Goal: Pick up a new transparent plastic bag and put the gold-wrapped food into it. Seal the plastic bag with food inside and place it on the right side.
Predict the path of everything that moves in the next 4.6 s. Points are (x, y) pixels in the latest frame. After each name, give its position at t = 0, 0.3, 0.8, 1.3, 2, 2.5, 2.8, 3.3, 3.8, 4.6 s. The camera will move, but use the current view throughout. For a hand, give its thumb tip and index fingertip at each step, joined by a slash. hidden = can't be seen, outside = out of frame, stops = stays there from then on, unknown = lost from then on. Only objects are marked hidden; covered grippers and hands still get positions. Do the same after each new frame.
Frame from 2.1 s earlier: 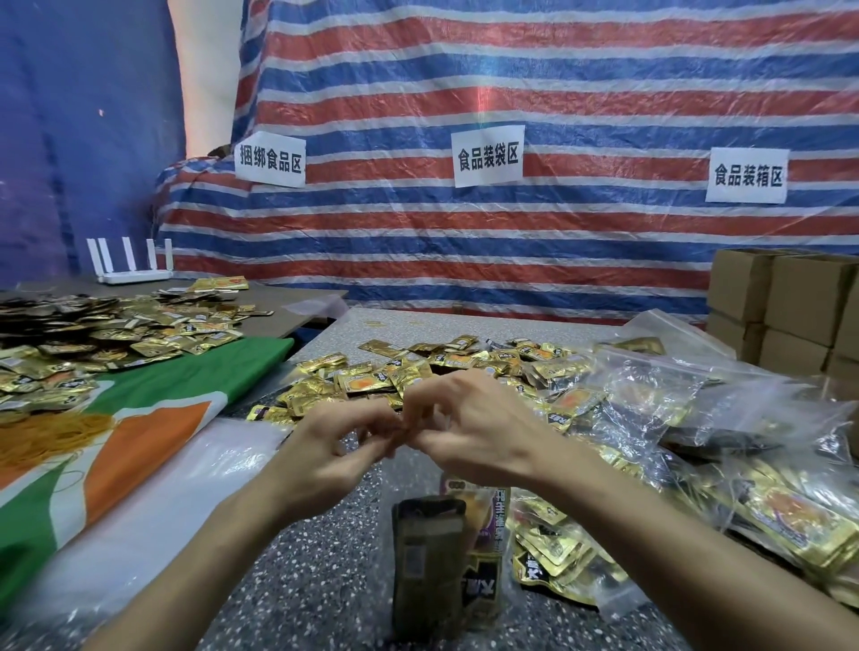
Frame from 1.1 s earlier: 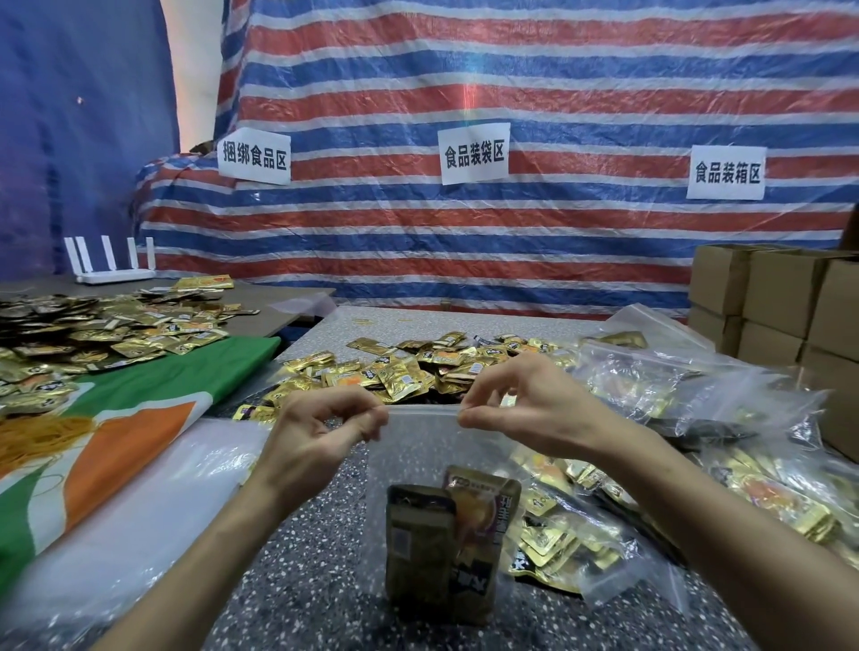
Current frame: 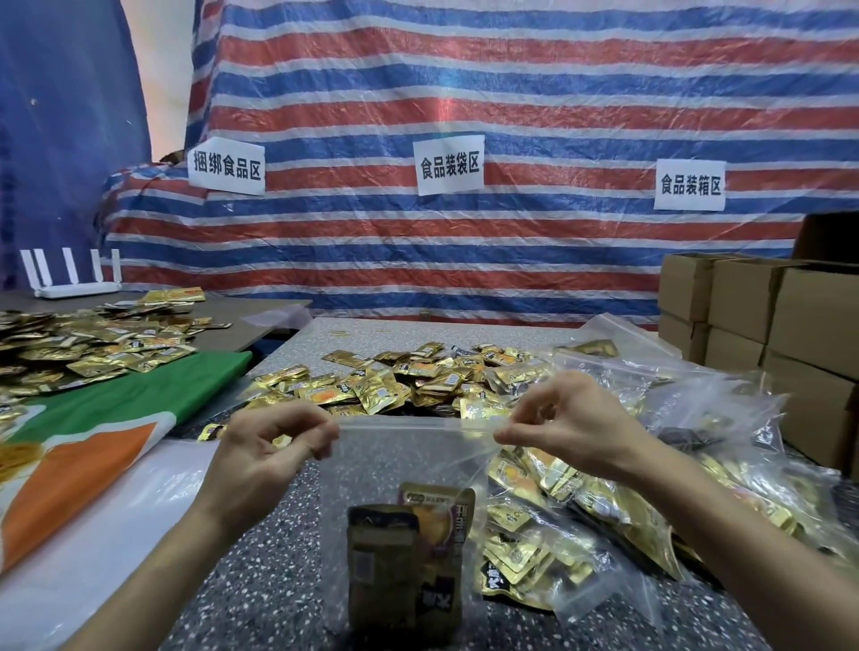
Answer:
clear zip bag filled with gold packets: (405, 530) (406, 537) (394, 550) (414, 535) (498, 468) (449, 521) (438, 520) (440, 525) (440, 543) (440, 543)
clear zip bag: hidden hidden hidden hidden hidden hidden hidden (164, 515) (324, 476) (382, 503)
left hand: (335, 429)/(337, 441) (374, 445)/(369, 457) (361, 453)/(366, 464) (349, 430)/(358, 439) (464, 355)/(468, 357) (313, 458)/(315, 450) (158, 523)/(134, 553) (174, 467)/(166, 495) (297, 526)/(362, 518) (375, 595)/(411, 595)
right hand: (492, 436)/(514, 448) (399, 465)/(403, 426) (362, 451)/(360, 453) (461, 434)/(460, 441) (579, 400)/(594, 430) (452, 492)/(449, 474) (399, 583)/(402, 545) (413, 528)/(423, 519) (460, 387)/(424, 459) (422, 535)/(421, 511)

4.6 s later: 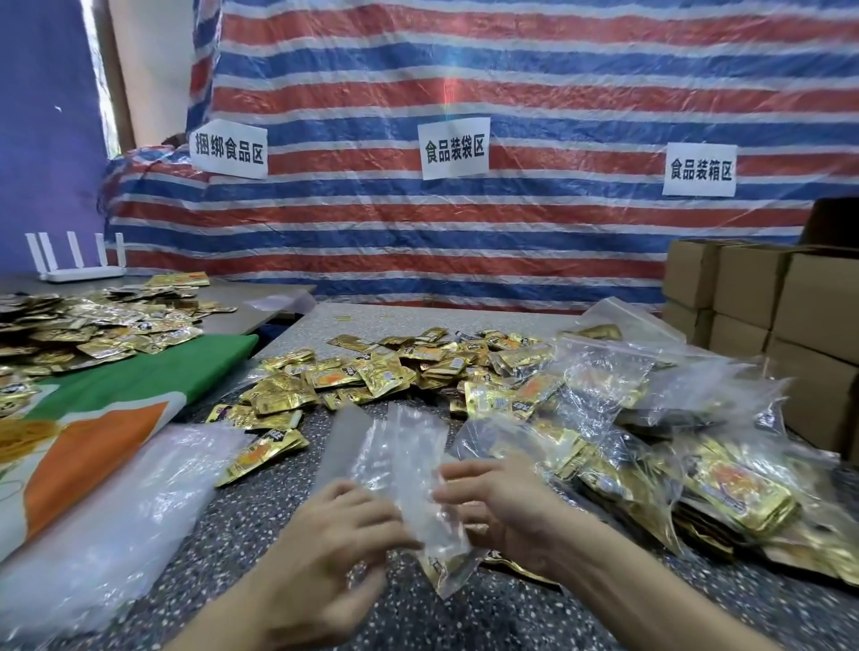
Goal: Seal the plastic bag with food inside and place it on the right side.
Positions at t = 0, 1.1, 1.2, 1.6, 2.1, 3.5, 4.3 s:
clear zip bag: (392, 477) (369, 512) (369, 515) (375, 500) (381, 508) (374, 499) (384, 480)
bundle of gold food packets: (262, 454) (262, 454) (262, 454) (262, 454) (290, 444) (303, 427) (380, 445)
left hand: (386, 562)/(421, 562) (341, 466)/(327, 483) (321, 458)/(308, 474) (296, 445)/(287, 432) (313, 463)/(283, 455) (369, 490)/(378, 418) (285, 435)/(277, 416)
right hand: (430, 507)/(429, 486) (450, 474)/(445, 490) (456, 468)/(452, 485) (428, 473)/(426, 480) (434, 452)/(404, 457) (407, 469)/(414, 457) (423, 438)/(434, 436)

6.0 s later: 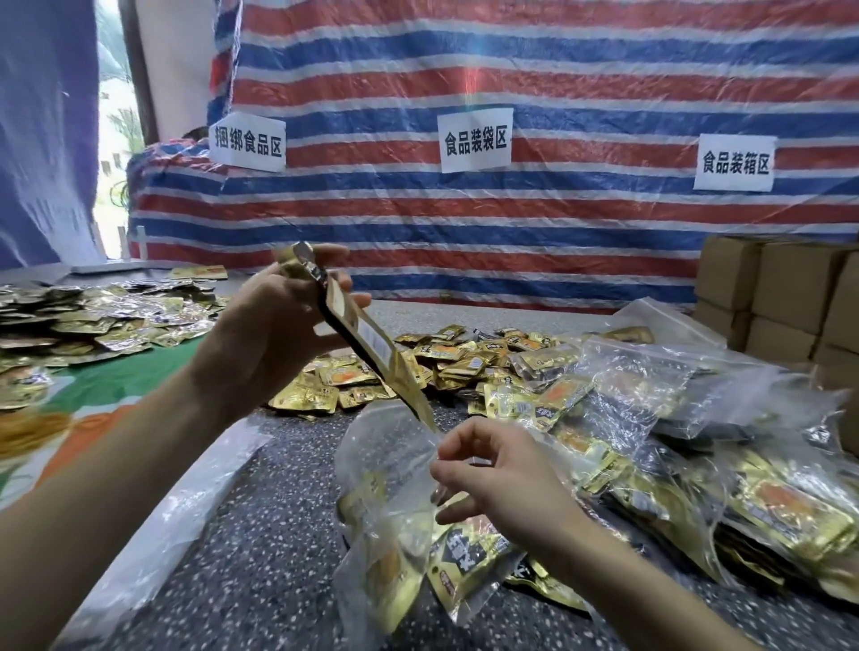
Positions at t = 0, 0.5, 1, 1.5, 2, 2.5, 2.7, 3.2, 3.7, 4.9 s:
clear zip bag: (387, 523) (385, 544) (467, 543) (389, 520) (403, 524) (413, 517) (412, 513) (399, 553) (387, 547) (393, 515)
bundle of gold food packets: (385, 564) (365, 641) (476, 632) (350, 641) outside outside (398, 637) outside outside (388, 640)
bundle of gold food packets: hidden (366, 401) (401, 414) (404, 524) (406, 508) (442, 527) (438, 516) (409, 537) (428, 530) (422, 518)
right hand: (433, 470)/(440, 465) (442, 469)/(453, 455) (470, 438)/(466, 422) (457, 477)/(465, 388) (462, 425)/(462, 452) (498, 422)/(490, 449) (482, 407)/(481, 409) (362, 423)/(364, 408) (373, 399)/(377, 404) (452, 412)/(459, 423)

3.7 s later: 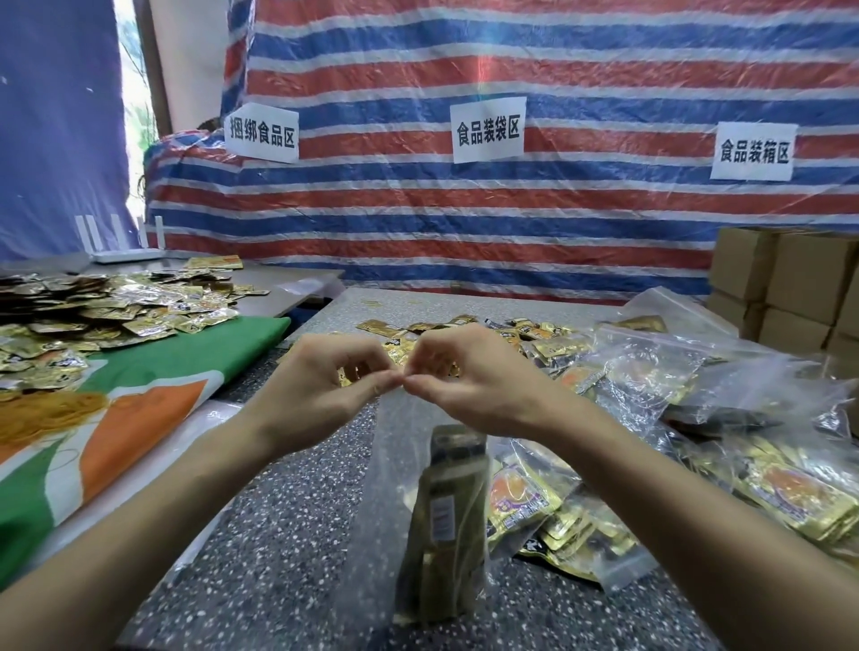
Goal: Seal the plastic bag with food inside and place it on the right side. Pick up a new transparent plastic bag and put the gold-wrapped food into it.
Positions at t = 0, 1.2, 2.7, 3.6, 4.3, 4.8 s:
clear zip bag: (416, 510) (420, 484) (489, 482) (529, 455) (524, 447) (524, 447)
bundle of gold food packets: (436, 577) (437, 558) (450, 567) (512, 487) (500, 475) (500, 475)
bundle of gold food packets: (452, 497) (444, 488) (459, 505) (499, 448) (473, 450) (473, 450)
left hand: (401, 382)/(399, 387) (365, 374)/(369, 382) (423, 362)/(422, 372) (496, 529)/(486, 445) (402, 438)/(412, 419) (315, 418)/(325, 391)
right hand: (399, 378)/(402, 383) (472, 393)/(478, 402) (471, 514)/(482, 499) (533, 446)/(540, 447) (483, 465)/(494, 498) (422, 496)/(429, 505)

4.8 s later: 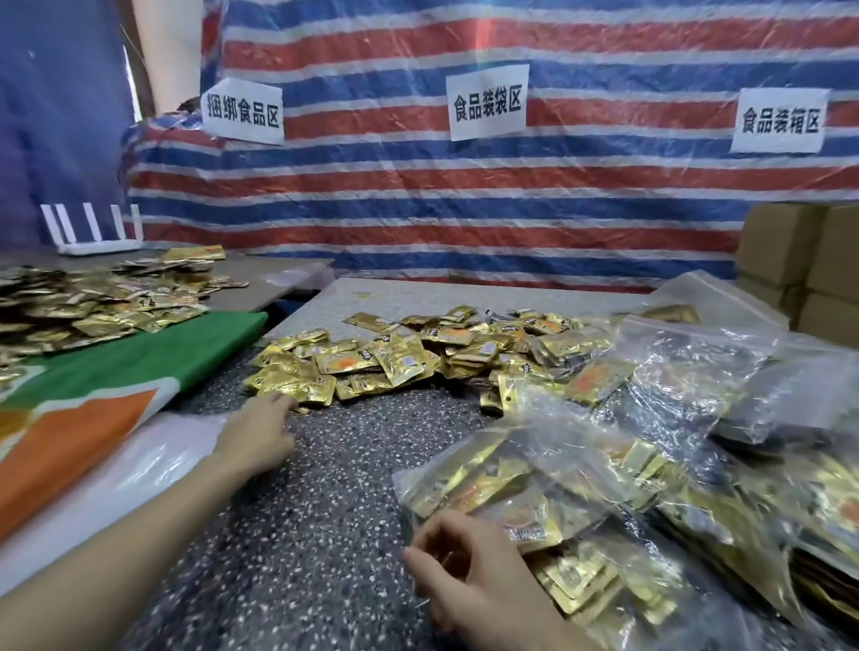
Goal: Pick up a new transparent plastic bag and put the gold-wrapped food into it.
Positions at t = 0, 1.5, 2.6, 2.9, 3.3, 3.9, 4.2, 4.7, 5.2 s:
clear zip bag with red line: hidden (53, 552) outside outside (424, 633) (404, 650) (379, 604) (374, 563) (377, 542)
rubber-banded bundle of gold packets: (295, 389) (258, 410) (258, 410) (258, 410) (258, 410) (258, 410) (258, 410) (258, 410) (291, 385)
left hand: (284, 433)/(297, 400) (126, 581)/(96, 570) outside outside (379, 600)/(398, 628) outside/(406, 630) (312, 519)/(291, 542) (345, 412)/(348, 459) (318, 412)/(313, 373)
right hand: (399, 555)/(410, 563) (429, 630)/(415, 639) (445, 513)/(389, 570) (424, 606)/(449, 628) (476, 520)/(497, 548) (406, 582)/(446, 605) (492, 560)/(508, 562) (461, 509)/(447, 505) (440, 487)/(441, 505)

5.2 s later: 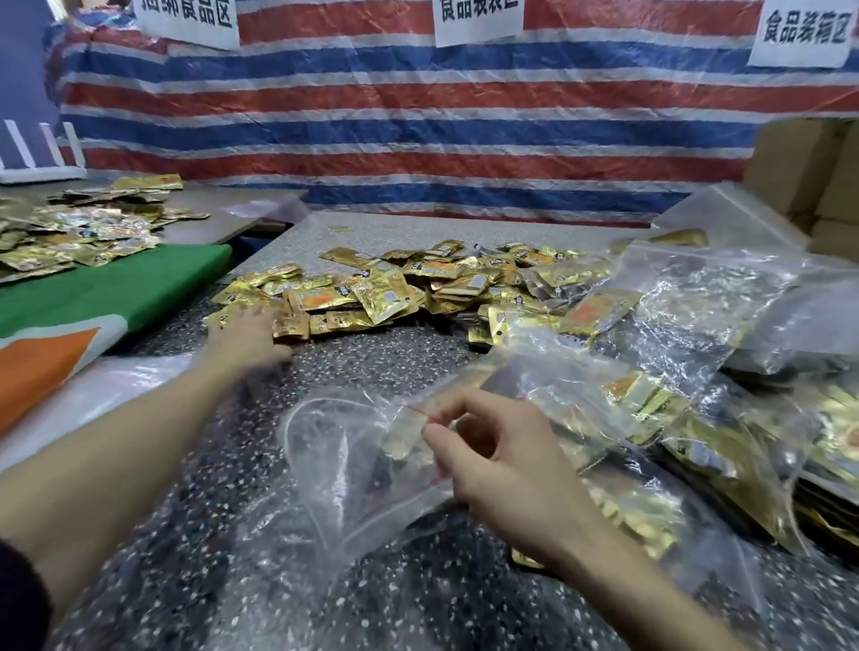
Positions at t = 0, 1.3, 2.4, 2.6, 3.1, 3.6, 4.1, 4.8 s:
clear zip bag with red line: (352, 490) (320, 552) (332, 464) (345, 443) (358, 426) (337, 470) (358, 573) (352, 604)
rubber-banded bundle of gold packets: (258, 322) (230, 399) (283, 539) (307, 512) (329, 465) (299, 549) outside outside
gold food packets with orange picture: hidden hidden (247, 330) (247, 330) (256, 337) (196, 245) (185, 328) (170, 354)
left hand: (291, 352)/(284, 309) (212, 471)/(283, 305) (260, 318)/(266, 317) (269, 348)/(264, 335) (245, 346)/(277, 316) (231, 325)/(284, 245) (325, 395)/(365, 303) (300, 430)/(313, 332)
right hand: (425, 427)/(427, 446) (375, 401)/(365, 426) (428, 341)/(411, 353) (417, 363)/(406, 372) (432, 390)/(413, 390) (407, 401)/(396, 408) (382, 391)/(362, 408) (439, 384)/(443, 411)

